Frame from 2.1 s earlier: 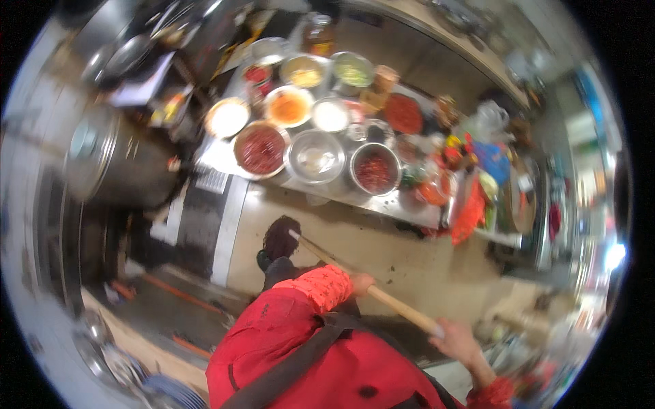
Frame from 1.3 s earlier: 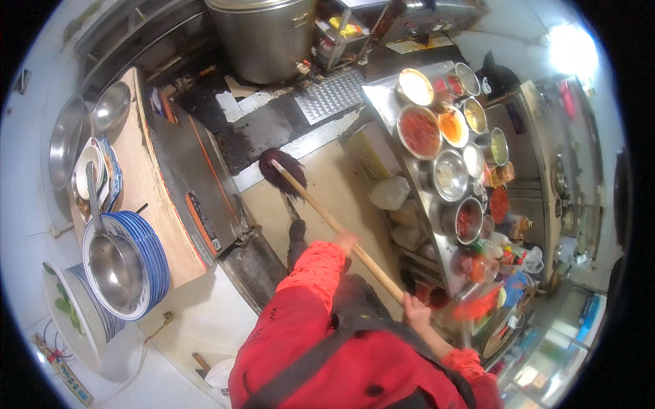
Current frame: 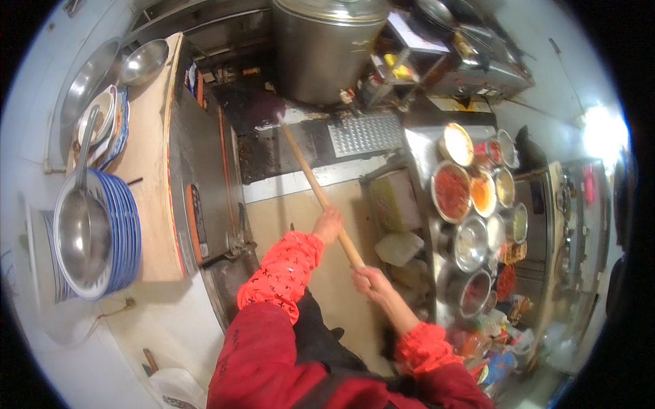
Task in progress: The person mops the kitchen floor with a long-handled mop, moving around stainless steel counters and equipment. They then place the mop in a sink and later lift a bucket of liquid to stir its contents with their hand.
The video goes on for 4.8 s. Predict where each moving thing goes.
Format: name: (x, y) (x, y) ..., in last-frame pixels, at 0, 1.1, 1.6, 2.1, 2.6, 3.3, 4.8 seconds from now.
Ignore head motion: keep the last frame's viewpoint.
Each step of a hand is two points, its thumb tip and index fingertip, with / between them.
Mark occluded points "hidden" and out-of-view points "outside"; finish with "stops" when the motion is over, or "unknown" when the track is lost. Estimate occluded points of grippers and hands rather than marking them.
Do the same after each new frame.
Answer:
wooden-handled mop with dark head: (315, 187) (306, 168) (340, 256) (370, 366) (370, 321) (382, 327) (323, 327)
left hand: (335, 226)/(336, 220) (323, 205)/(325, 198) (353, 293)/(360, 289) outside/(387, 407) (374, 358)/(381, 357) (378, 351)/(383, 348) (324, 333)/(329, 328)
right hand: (358, 268)/(353, 268) (331, 226)/(330, 231) (377, 351)/(376, 351) outside outside (392, 408)/(393, 401) (347, 386)/(347, 376)

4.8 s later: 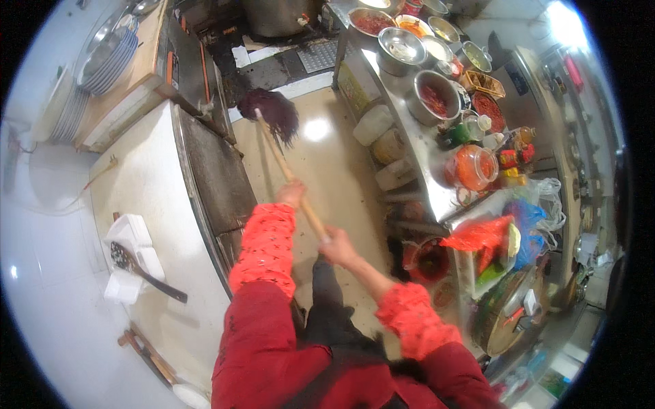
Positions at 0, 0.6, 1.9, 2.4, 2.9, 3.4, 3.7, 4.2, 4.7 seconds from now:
wooden-handled mop with dark head: (285, 170) (312, 233) (296, 205) (361, 262) (408, 361) (403, 348) (367, 297) (311, 293) (400, 357)
left hand: (297, 197)/(302, 191) (349, 281)/(351, 275) (309, 221)/(310, 214) (381, 293)/(384, 286) (416, 397)/(418, 395) (416, 372)/(418, 371) (381, 308)/(384, 306) (325, 301)/(326, 297) (421, 374)/(421, 374)
right hand: (320, 247)/(320, 234) (384, 332)/(383, 313) (326, 279)/(327, 277) (411, 349)/(411, 340) outside outside (421, 377)/(423, 362) (366, 369)/(362, 353) outside/(454, 400)

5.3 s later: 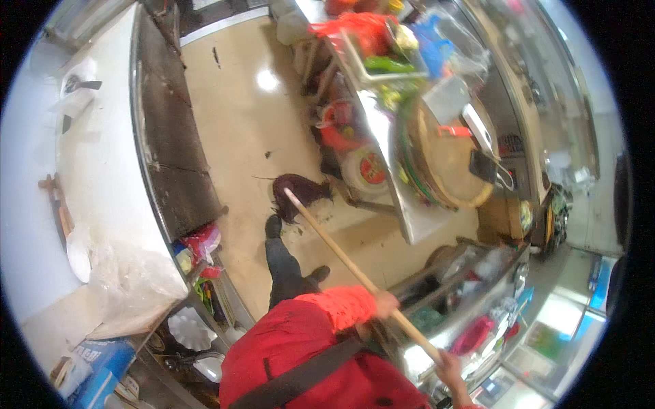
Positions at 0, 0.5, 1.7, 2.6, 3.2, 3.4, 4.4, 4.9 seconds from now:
wooden-handled mop with dark head: (341, 255) (215, 141) (348, 251) (382, 254) (467, 245) (440, 247) (387, 267) (361, 286)
left hand: (386, 310)/(387, 309) (240, 161)/(241, 153) (403, 258)/(402, 255) (417, 245)/(418, 239) (498, 230)/(499, 225) (471, 233)/(471, 228) (420, 246)/(419, 244) (392, 262)/(392, 262)
right hand: (437, 365)/(437, 352) (273, 205)/(267, 184) (465, 296)/(457, 276) (496, 267)/(480, 257) (568, 242)/(560, 236) (546, 249)/(537, 237) (492, 250)/(477, 249) (462, 284)/(446, 272)

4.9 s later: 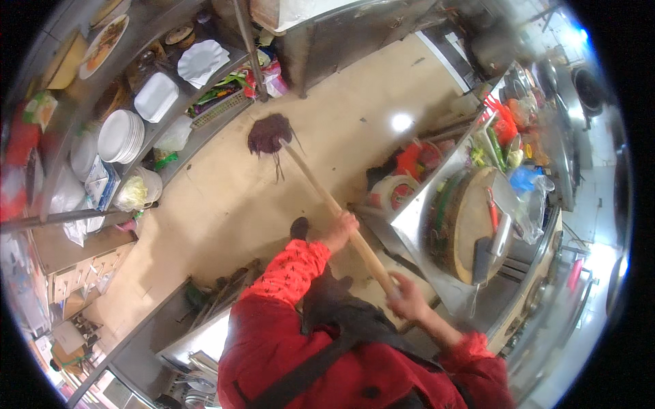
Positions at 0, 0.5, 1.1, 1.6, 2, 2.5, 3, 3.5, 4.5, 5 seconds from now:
wooden-handled mop with dark head: (325, 196) (313, 210) (409, 331) (378, 288) (329, 247) (399, 307) (440, 345) (401, 316) (445, 324) (485, 330)
left hand: (353, 229)/(354, 229) (317, 228)/(328, 218) (418, 346)/(419, 344) (392, 303)/(394, 301) (333, 255)/(334, 243) (408, 319)/(409, 317) (455, 368)/(456, 366) (415, 319)/(416, 316) (455, 303)/(453, 302) (493, 305)/(492, 304)
right hand: (388, 302)/(388, 276) (375, 322)/(372, 297) (465, 404)/(466, 391) (443, 369)/(445, 357) (366, 344)/(366, 335) (447, 378)/(446, 372) (486, 405)/(488, 398) (466, 359)/(464, 352) (520, 314)/(513, 312) (557, 316)/(554, 315)

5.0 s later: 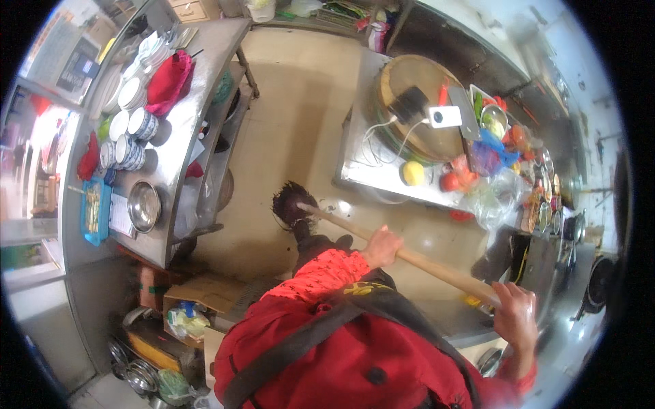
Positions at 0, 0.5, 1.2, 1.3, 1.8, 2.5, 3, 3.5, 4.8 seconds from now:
wooden-handled mop with dark head: (363, 234) (300, 174) (344, 215) (354, 236) (334, 231) (317, 226) (413, 252) (409, 261) (461, 266)
left hand: (393, 254)/(394, 248) (326, 201)/(328, 197) (378, 247)/(378, 245) (394, 274)/(396, 270) (374, 256)/(376, 253) (347, 239)/(347, 235) (440, 256)/(441, 249) (434, 256)/(434, 251) (465, 255)/(463, 252)
right hand: (503, 309)/(498, 289) (347, 254)/(352, 255) (423, 306)/(418, 299) (445, 322)/(441, 318) (427, 298)/(423, 285) (408, 280)/(396, 257) (517, 278)/(506, 261) (533, 285)/(524, 267) (543, 257)/(533, 253)

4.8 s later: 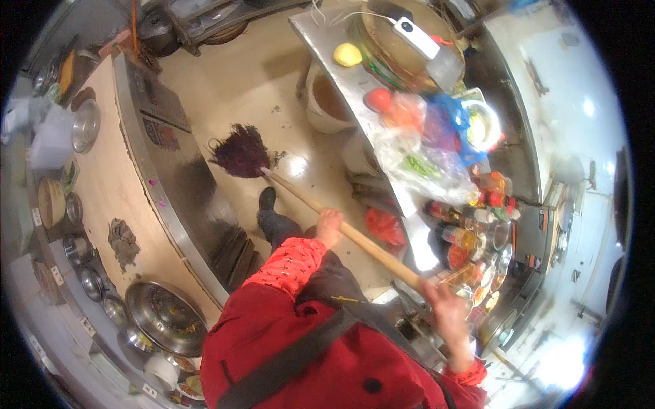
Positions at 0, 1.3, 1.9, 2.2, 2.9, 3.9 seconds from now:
wooden-handled mop with dark head: (319, 210) (338, 207) (336, 200) (296, 187) (315, 156) (303, 173)
small pile of vegetable scraps: (276, 158) (276, 158) (276, 158) (276, 158) (276, 158) (292, 193)
left hand: (339, 228)/(339, 220) (362, 242)/(368, 236) (358, 225)/(363, 221) (287, 203)/(278, 196) (279, 189)/(270, 184) (293, 188)/(295, 185)
right hand: (436, 310)/(427, 282) (423, 349)/(430, 332) (435, 347)/(443, 319) (354, 271)/(358, 252) (370, 234)/(374, 225) (359, 236)/(363, 230)

